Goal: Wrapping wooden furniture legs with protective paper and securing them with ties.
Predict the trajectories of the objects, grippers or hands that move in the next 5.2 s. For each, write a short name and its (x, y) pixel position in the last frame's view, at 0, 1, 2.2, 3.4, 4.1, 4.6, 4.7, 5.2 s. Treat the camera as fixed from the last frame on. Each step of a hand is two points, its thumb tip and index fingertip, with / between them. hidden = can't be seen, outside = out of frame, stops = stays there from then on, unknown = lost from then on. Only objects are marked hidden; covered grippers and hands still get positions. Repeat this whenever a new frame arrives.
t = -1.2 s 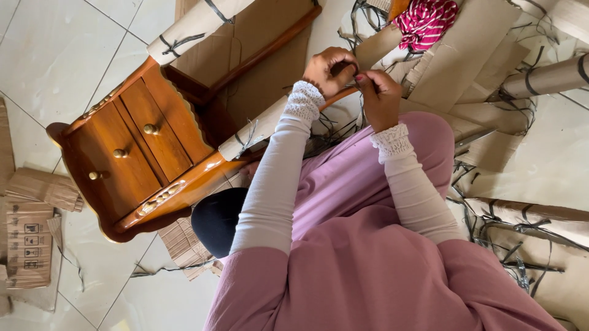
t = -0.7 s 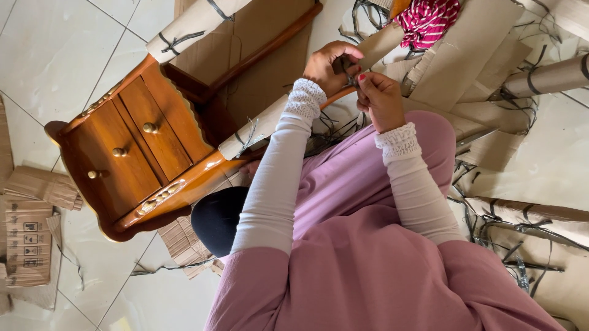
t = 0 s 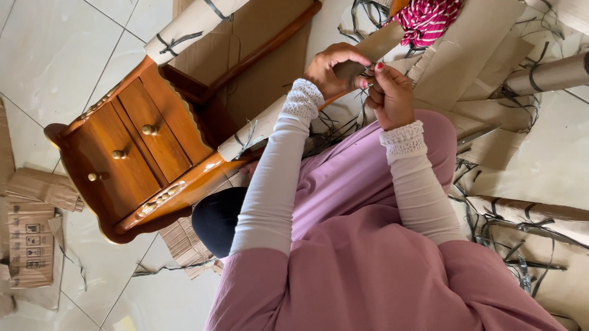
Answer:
dark plastic tie string: (367, 77) (352, 66) (339, 67) (358, 71) (350, 63) (347, 70) (342, 61) (346, 64)
left hand: (370, 82)/(369, 64) (349, 48)/(354, 55) (311, 33)/(319, 36) (353, 64)/(355, 64) (349, 66)/(344, 77) (344, 57)/(342, 59) (344, 56)/(344, 50) (345, 73)/(339, 35)
right hand: (378, 65)/(373, 77) (352, 77)/(352, 90) (350, 90)/(346, 97) (371, 73)/(364, 82) (351, 59)/(368, 36) (353, 70)/(348, 68) (354, 70)/(345, 66) (358, 67)/(350, 63)

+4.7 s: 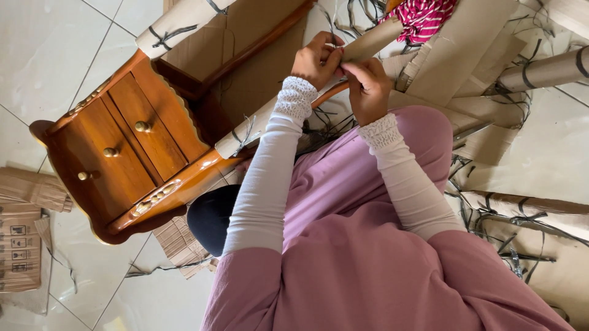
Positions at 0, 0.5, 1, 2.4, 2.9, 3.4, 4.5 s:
dark plastic tie string: (338, 57) (342, 61) (347, 62) (345, 70) (345, 65) (299, 96) (299, 96)
left hand: (341, 52)/(342, 46) (342, 69)/(337, 30) (340, 64)/(340, 54) (335, 60)/(330, 55) (334, 67)/(337, 66) (251, 192)/(258, 193) (231, 167)/(213, 157)
right hand: (352, 66)/(344, 62) (356, 63)/(348, 59) (350, 69)/(349, 66) (357, 82)/(353, 82) (342, 127)/(336, 132) (329, 135)/(329, 135) (293, 143)/(287, 140)

